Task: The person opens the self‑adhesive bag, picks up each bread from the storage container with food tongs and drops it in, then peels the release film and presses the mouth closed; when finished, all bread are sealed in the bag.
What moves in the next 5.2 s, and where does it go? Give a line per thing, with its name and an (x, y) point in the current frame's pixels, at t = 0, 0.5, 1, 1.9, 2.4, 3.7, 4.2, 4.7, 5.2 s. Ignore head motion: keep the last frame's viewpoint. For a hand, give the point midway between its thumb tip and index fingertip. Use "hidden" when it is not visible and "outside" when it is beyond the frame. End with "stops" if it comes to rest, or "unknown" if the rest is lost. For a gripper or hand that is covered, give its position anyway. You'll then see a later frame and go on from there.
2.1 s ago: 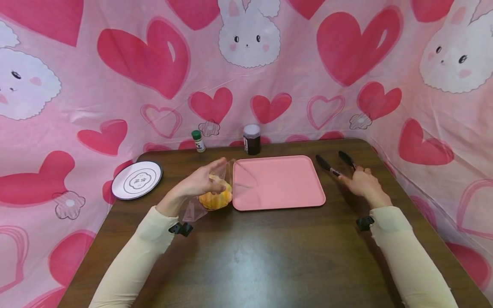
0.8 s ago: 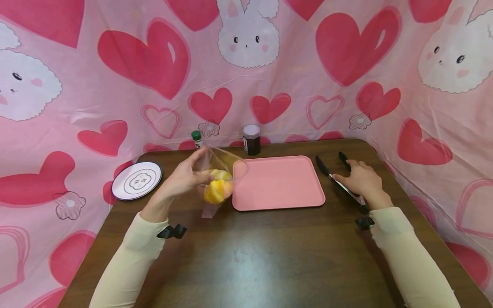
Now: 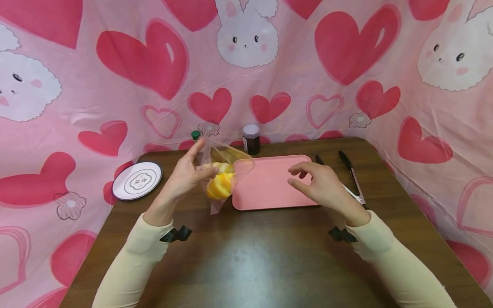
clear plastic bag of bread: (221, 181) (224, 180) (227, 181) (239, 177) (251, 181) (265, 176) (262, 175) (260, 176) (257, 180)
left hand: (210, 153) (214, 152) (218, 154) (216, 148) (219, 156) (223, 161) (217, 160) (218, 155) (217, 153)
right hand: (290, 178) (255, 190) (238, 186) (251, 172) (262, 162) (286, 144) (293, 142) (297, 144) (294, 152)

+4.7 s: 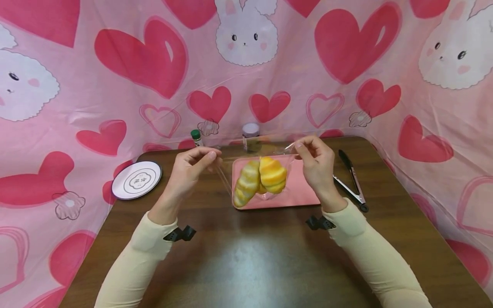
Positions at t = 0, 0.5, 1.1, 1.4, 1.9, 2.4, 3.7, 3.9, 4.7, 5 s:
clear plastic bag of bread: (260, 175) (256, 180) (250, 185) (244, 186) (238, 192) (240, 197) (244, 202) stops
left hand: (217, 155) (216, 153) (217, 150) (221, 152) (223, 156) (227, 157) (236, 164) (236, 165) stops
right hand: (297, 144) (293, 151) (288, 158) (286, 158) (272, 160) (243, 169) (236, 162) stops

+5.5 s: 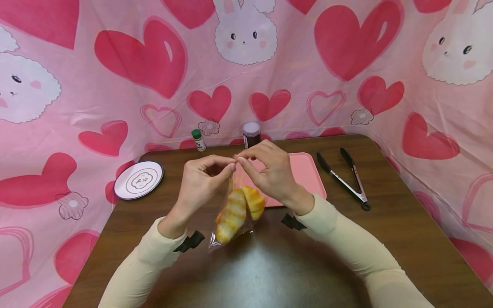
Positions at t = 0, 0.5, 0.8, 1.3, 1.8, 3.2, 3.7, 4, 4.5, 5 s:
clear plastic bag of bread: (240, 204) (241, 203) (241, 204) (240, 205) (241, 205) (237, 192) (235, 187) (231, 184) (230, 183) (236, 178)
thin release film strip: hidden hidden hidden hidden hidden (252, 148) (282, 136) (293, 134) (312, 131) (325, 128)
left hand: (235, 165) (234, 165) (235, 166) (236, 167) (235, 165) (221, 158) (211, 152) (205, 150) (200, 147) (201, 147)
right hand: (238, 160) (236, 163) (236, 164) (240, 162) (238, 165) (267, 139) (301, 123) (319, 118) (345, 116) (364, 116)

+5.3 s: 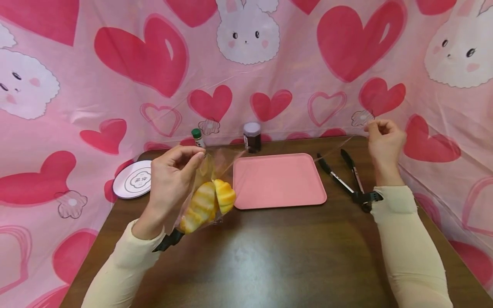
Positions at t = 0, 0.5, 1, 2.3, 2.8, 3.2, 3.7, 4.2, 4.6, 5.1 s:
clear plastic bag of bread: (210, 194) (212, 195) (211, 191) (214, 193) (215, 193) (216, 193) (216, 194) (222, 192) (231, 190) (236, 186)
thin release film strip: (341, 144) (352, 168) (348, 192) (351, 191) (353, 192) (353, 191) (353, 191) hidden hidden hidden
left hand: (202, 152) (196, 154) (196, 153) (198, 153) (199, 153) (201, 154) (202, 155) (207, 154) (213, 154) (209, 151)
right hand: (374, 122) (365, 142) (353, 161) (354, 162) (354, 158) (354, 154) (341, 155) (300, 163) (275, 166) (275, 160)

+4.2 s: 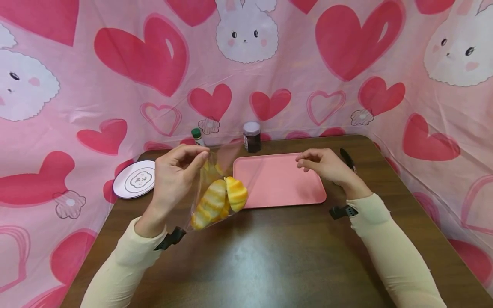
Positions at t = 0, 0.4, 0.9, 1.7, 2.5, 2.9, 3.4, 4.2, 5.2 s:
clear plastic bag of bread: (222, 192) (230, 190) (235, 185) (258, 175) (258, 172) (260, 171) (261, 174) (259, 174) (257, 172)
right hand: (299, 162) (274, 165) (275, 160) (290, 141) (292, 137) (294, 136) (299, 141) (293, 142) (293, 146)

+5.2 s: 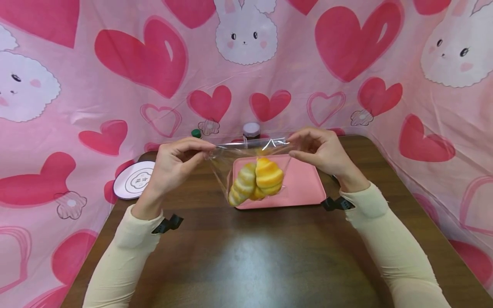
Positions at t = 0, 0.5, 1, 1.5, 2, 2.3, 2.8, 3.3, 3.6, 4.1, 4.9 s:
clear plastic bag of bread: (255, 174) (253, 174) (256, 173) (267, 172) (268, 172) (268, 173) (267, 179) (268, 178) (266, 183) (271, 177) (273, 174)
left hand: (209, 151) (209, 152) (208, 154) (219, 152) (251, 141) (261, 141) (263, 149) (264, 152) (264, 155) (260, 160) (248, 161)
right hand: (291, 147) (290, 145) (289, 141) (286, 134) (282, 136) (279, 138) (276, 140) (271, 143) (267, 147) (275, 140) (283, 135)

